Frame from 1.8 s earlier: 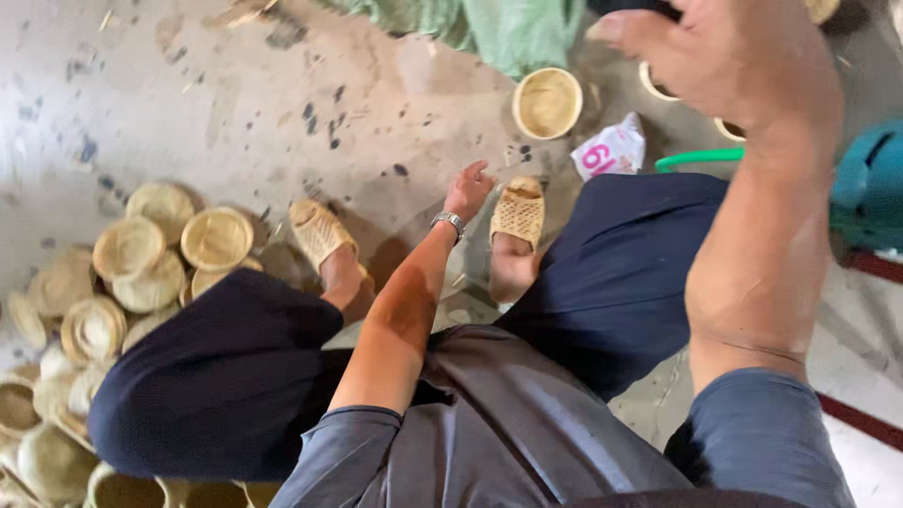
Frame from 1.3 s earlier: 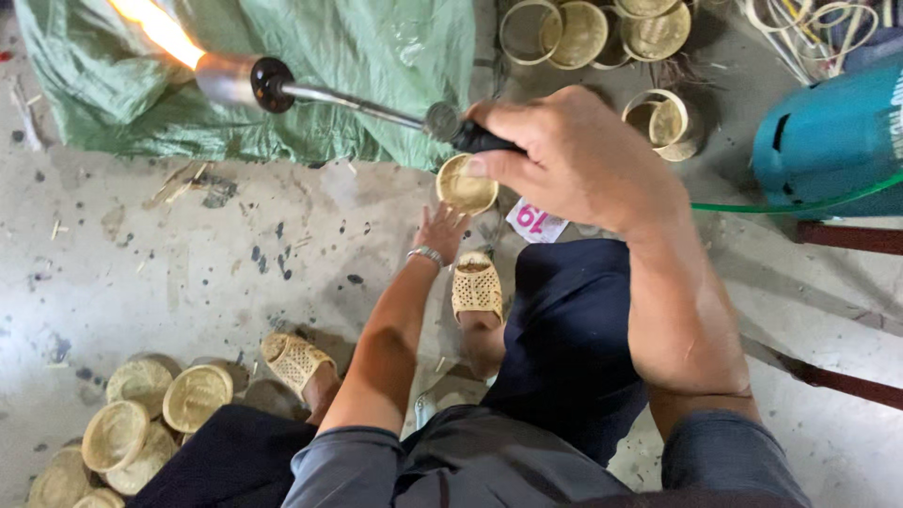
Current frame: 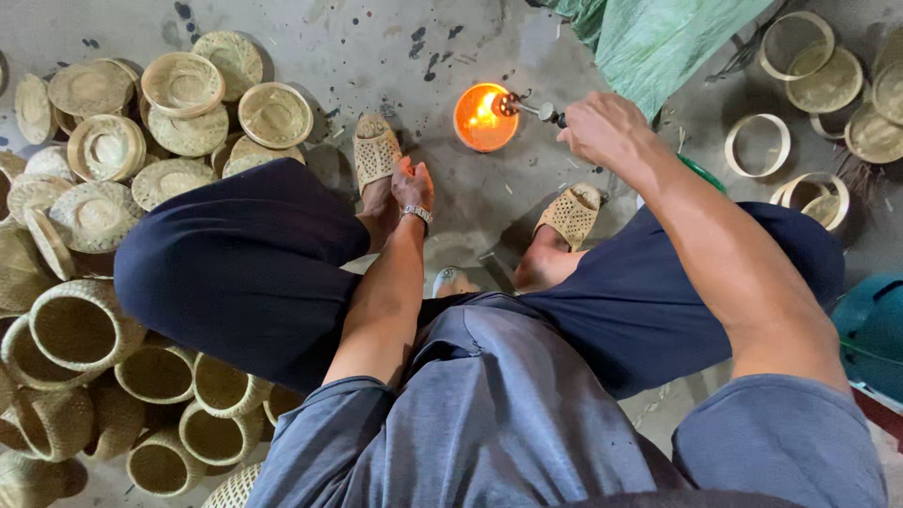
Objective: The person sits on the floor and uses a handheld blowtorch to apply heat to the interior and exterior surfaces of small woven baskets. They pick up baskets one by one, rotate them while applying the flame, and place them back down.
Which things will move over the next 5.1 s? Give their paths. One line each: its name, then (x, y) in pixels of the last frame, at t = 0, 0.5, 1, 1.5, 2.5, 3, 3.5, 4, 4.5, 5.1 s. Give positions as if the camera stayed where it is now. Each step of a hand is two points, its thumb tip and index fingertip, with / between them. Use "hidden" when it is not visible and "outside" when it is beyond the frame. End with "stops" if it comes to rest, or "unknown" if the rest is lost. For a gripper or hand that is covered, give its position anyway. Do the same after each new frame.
gas blowtorch with black handle: (543, 113) (540, 113) (546, 117) (581, 40) (626, 95) (642, 81) (599, 102) (603, 104) (620, 87) hidden
small round woven lid: (485, 117) (485, 117) (485, 117) (485, 117) (492, 94) (487, 69) (468, 59) (458, 51) (455, 72) hidden
left hand: (422, 157)/(408, 150) (429, 160)/(416, 155) (428, 165)/(416, 162) (501, 176)/(509, 161) (474, 94)/(478, 94) (435, 78)/(440, 74) (433, 74)/(438, 67) (425, 67)/(431, 60) (431, 78)/(433, 72) (309, 126)/(298, 120)
right hand: (563, 135)/(590, 136) (554, 138)/(583, 135) (564, 140)/(591, 133) (602, 81)/(633, 72) (674, 127)/(681, 113) (685, 128)/(690, 138) (651, 136)/(656, 126) (649, 138)/(656, 143) (654, 122)/(668, 124) unknown

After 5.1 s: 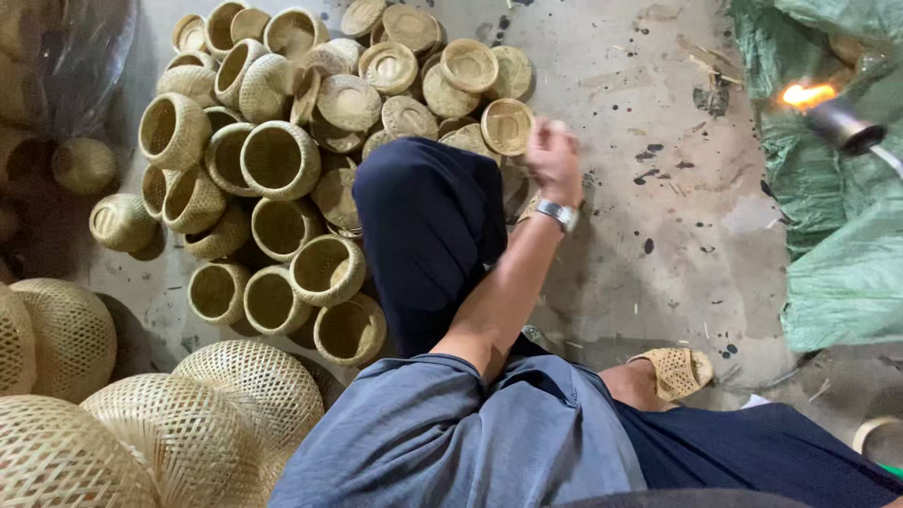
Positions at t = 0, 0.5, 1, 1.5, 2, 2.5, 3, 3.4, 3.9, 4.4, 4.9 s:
large green plastic sack: (840, 183) (840, 183) (840, 183) (840, 183) (840, 183) (840, 183) outside outside outside outside outside
left hand: (559, 124)/(552, 116) (660, 214)/(661, 206) (677, 231)/(676, 224) outside (803, 225)/(808, 200) (862, 199)/(836, 178) outside outside outside (826, 171)/(870, 172) outside/(862, 108)

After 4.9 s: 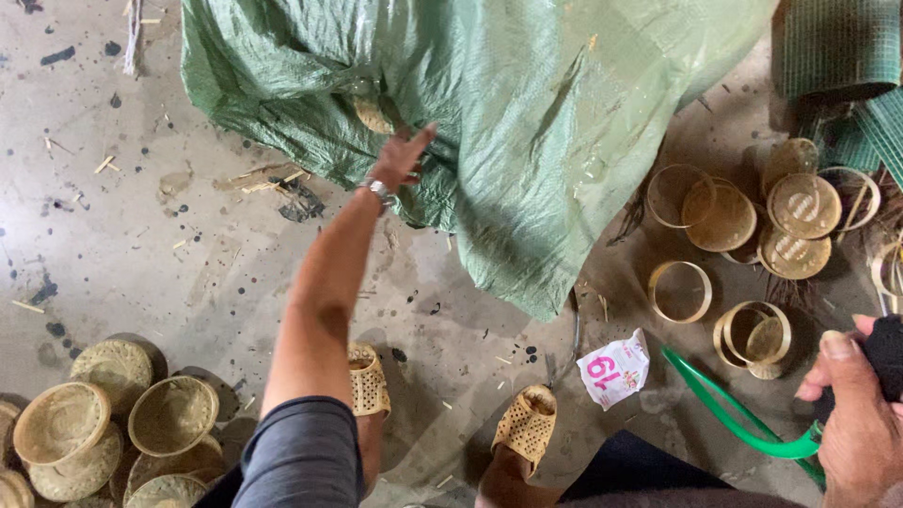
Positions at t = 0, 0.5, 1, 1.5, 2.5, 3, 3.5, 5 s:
gas blowtorch with black handle: (883, 350) (843, 366) (816, 386) (830, 388) (841, 336) (834, 332) (832, 293) (856, 203)
large green plastic sack: (473, 99) (500, 106) (516, 90) (483, 101) (476, 104) (472, 101) (472, 101) (460, 144)
small round woven lid: (372, 113) (372, 113) (372, 113) (370, 124) (392, 136) (340, 292) stops
small round woven lid: (403, 103) (403, 103) (403, 103) hidden hidden (404, 216) (409, 205) hidden
left hand: (433, 136)/(412, 138) (459, 135)/(440, 129) (568, 19)/outside (386, 109)/(370, 116) (371, 100)/(341, 107) (352, 205)/(347, 186) (454, 143)/(422, 146) (403, 298)/(391, 297)
right hand: (833, 349)/(852, 337) (828, 339)/(840, 328) (816, 336)/(828, 326) (831, 344)/(845, 335) (785, 346)/(804, 337) (784, 333)/(804, 320) (775, 306)/(796, 295) (791, 236)/(815, 244)

